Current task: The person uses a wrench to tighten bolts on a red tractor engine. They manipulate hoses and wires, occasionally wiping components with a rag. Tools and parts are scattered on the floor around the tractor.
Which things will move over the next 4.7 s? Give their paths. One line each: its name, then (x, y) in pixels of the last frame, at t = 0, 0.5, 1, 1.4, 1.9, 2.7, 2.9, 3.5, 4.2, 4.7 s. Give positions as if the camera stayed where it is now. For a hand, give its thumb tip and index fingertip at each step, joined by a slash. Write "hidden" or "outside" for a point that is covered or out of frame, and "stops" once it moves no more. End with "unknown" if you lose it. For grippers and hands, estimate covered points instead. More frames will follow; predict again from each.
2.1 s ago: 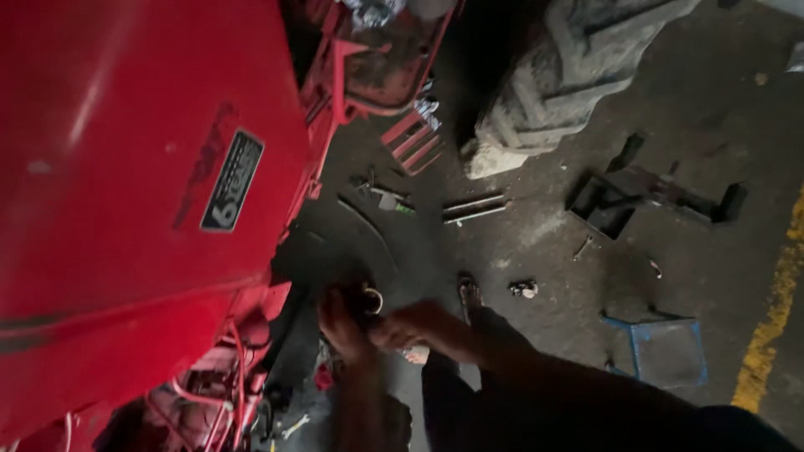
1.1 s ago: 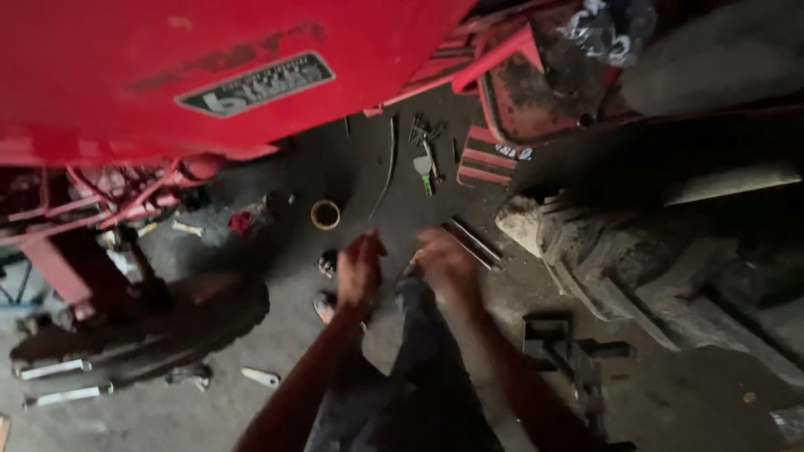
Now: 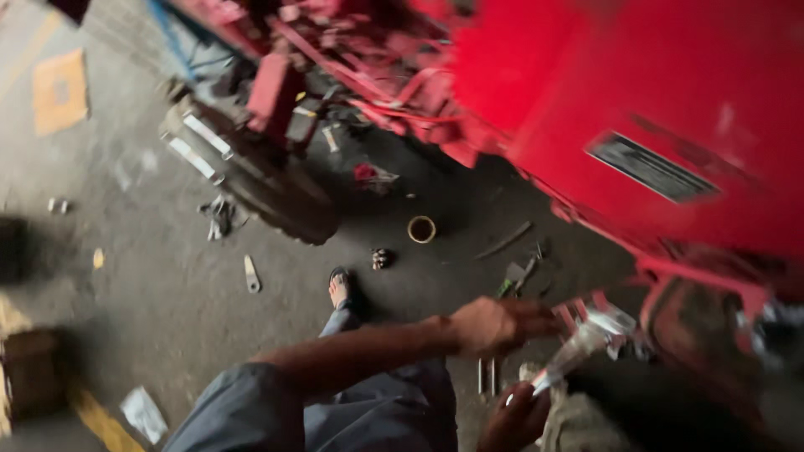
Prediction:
dark brown rag: (418, 251) (367, 234) (172, 135) (158, 125) stops
large silver combination wrench: (565, 358) (368, 204) (278, 67) (256, 15) outside (249, 0) (253, 3) (298, 53) (253, 4) (245, 4)
left hand: (522, 337)/(558, 325) (350, 190)/(359, 198) (161, 117)/(147, 98) (266, 35)/(266, 26) (278, 27)/(296, 35) (293, 24)/(295, 24) (286, 17)/(288, 18) (287, 16)/(291, 24) (284, 16)/(288, 12) (295, 27)/(298, 32)
right hand: (536, 383)/(540, 379) (375, 218)/(380, 230) (276, 64)/(280, 69) (259, 15)/(256, 19) outside outside outside (303, 53)/(301, 62) outside/(250, 4) outside

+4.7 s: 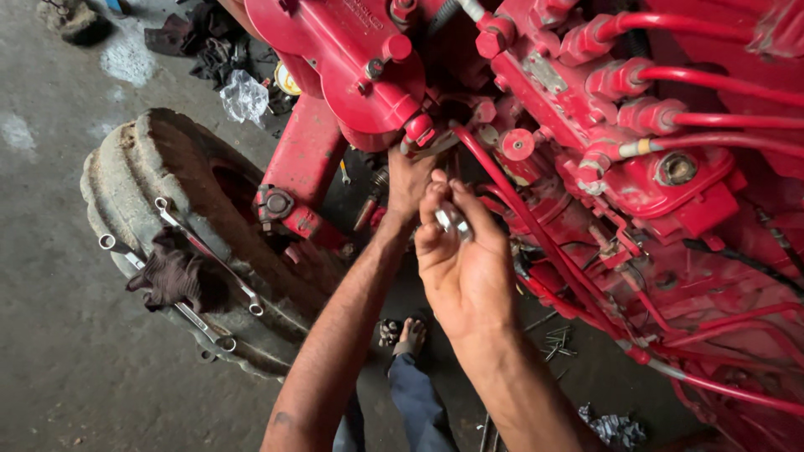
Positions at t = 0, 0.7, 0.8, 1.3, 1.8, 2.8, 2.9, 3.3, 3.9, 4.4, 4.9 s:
large silver combination wrench: (452, 207) (459, 217) (458, 215) (464, 204) (492, 212) (510, 231) (511, 231) (491, 215) (504, 233) (532, 259) (448, 212)
left hand: (439, 147)/(437, 149) (450, 149)/(458, 134) (446, 143)/(447, 132) (426, 153)/(440, 149) (440, 150)/(430, 139) (443, 142)/(436, 138) (443, 151)/(439, 138) (439, 144)/(447, 148) (442, 150)/(444, 137) (440, 152)/(442, 133) (453, 166)/(424, 131)
right hand: (466, 193)/(447, 181) (475, 206)/(444, 180) (474, 208)/(444, 182) (487, 204)/(449, 180) (517, 217)/(465, 189) (534, 235)/(483, 208) (536, 231)/(483, 206) (507, 187)/(466, 162) (530, 199)/(471, 171) (545, 221)/(491, 199) (442, 231)/(448, 182)

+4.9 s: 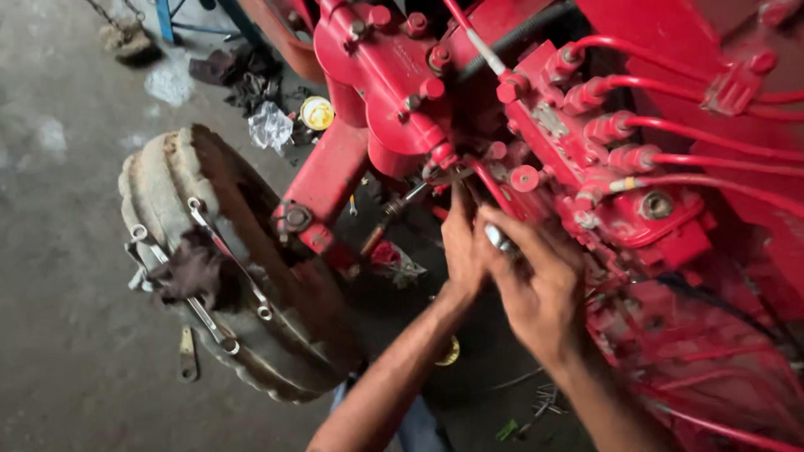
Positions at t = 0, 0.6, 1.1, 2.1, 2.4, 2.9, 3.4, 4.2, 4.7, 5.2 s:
dark brown rag: (192, 271) (192, 271) (192, 271) (192, 271) (192, 271) (192, 271) (192, 271) (192, 356) (378, 271) (450, 213)
large silver combination wrench: (495, 234) (502, 238) (524, 255) (533, 265) (540, 273) (463, 252) (405, 309) (224, 266) (236, 259) (236, 259)
left hand: (489, 204)/(464, 172) (468, 203)/(460, 179) (442, 197)/(459, 197) (475, 225)/(453, 183) (473, 214)/(469, 181) (456, 197)/(468, 184) (370, 242)/(378, 232) (104, 336)/(131, 334) (361, 269)/(363, 238) (513, 191)/(516, 190)
right hand: (487, 250)/(498, 207) (513, 257)/(499, 239) (566, 289)/(516, 270) (577, 282)/(523, 277) (575, 302)/(525, 284) (449, 266)/(436, 245) (443, 362)/(437, 330) (240, 347)/(228, 296) (381, 281)/(382, 254) (537, 291)/(533, 277)

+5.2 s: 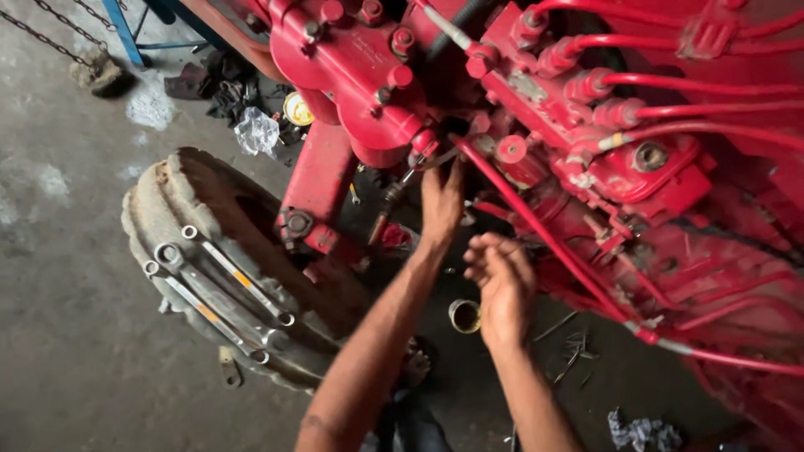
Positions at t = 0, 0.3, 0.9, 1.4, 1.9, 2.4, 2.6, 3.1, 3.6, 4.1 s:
dark brown rag: (410, 192) (443, 156) (408, 140) (411, 213) (163, 390) (176, 385) (297, 346) (441, 322) (553, 304) (542, 312)
ring wrench with yellow label: (205, 311) (205, 311) (205, 311) (205, 311) (184, 310) (235, 308) (413, 345) (576, 308) (576, 307) (572, 314)
left hand: (457, 159)/(462, 156) (456, 162)/(457, 162) (431, 150)/(428, 136) (426, 241)/(421, 227) (128, 406)/(123, 371) (158, 361)/(173, 344) (314, 343)/(324, 330) (610, 301)/(627, 278) (588, 297)/(606, 274) (592, 295)/(606, 283)
right hand: (495, 251)/(489, 238) (482, 282)/(472, 273) (508, 305)/(497, 299) (453, 338)/(446, 331) (198, 370)/(189, 352) (234, 364)/(226, 342) (405, 385)/(394, 375) (587, 334)/(597, 314) (587, 336)/(606, 316) (577, 327)/(597, 313)

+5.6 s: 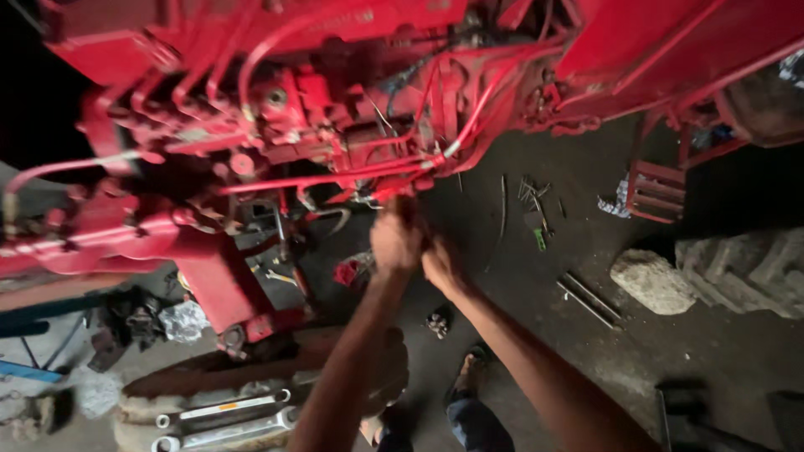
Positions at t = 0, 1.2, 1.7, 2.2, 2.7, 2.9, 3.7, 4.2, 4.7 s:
dark brown rag: hidden hidden hidden hidden (480, 172) (458, 196) (430, 213) (369, 197) (371, 198)
ring wrench with yellow label: hidden (501, 108) (501, 107) (502, 103) (500, 104) (500, 98) (513, 129) (457, 277) (430, 286)
left hand: (416, 210)/(404, 197) (417, 170)/(420, 166) (420, 185)/(420, 181) (436, 145)/(423, 146) (445, 129)/(452, 120) (435, 155)/(436, 146) (401, 164)/(419, 167) (373, 216)/(363, 197) (379, 209)/(369, 191)
right hand: (421, 238)/(418, 233) (468, 121)/(476, 125) (470, 118)/(477, 115) (470, 124)/(477, 122) (464, 120)/(466, 126) (468, 120)/(466, 132) (497, 145)/(485, 144) (448, 285)/(440, 281) (423, 295)/(416, 290)

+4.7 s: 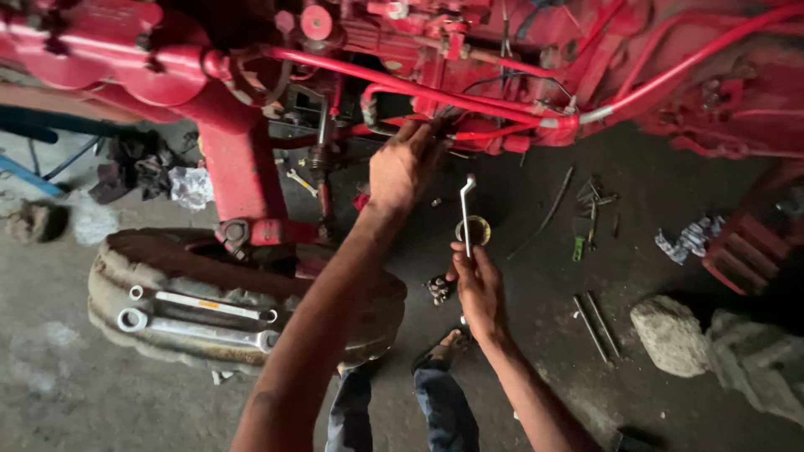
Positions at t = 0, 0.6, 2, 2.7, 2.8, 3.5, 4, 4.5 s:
dark brown rag: (440, 129) (485, 123) (437, 140) (422, 150) (415, 157) (439, 187) (274, 413) (209, 396)
ring wrench with yellow label: (467, 249) (482, 236) (464, 274) (458, 274) (457, 276) (468, 288) (306, 331) (187, 369)
left hand: (446, 145)/(440, 119) (483, 151)/(500, 113) (445, 142)/(442, 127) (430, 151)/(430, 129) (425, 152)/(420, 146) (445, 146)/(435, 152) (261, 389)/(260, 372) (180, 366)/(189, 361)
right hand: (458, 256)/(451, 248) (473, 241)/(466, 233) (459, 282)/(451, 271) (456, 282)/(446, 271) (456, 282)/(446, 272) (466, 294)/(456, 284) (307, 338)/(308, 335) (202, 374)/(186, 366)

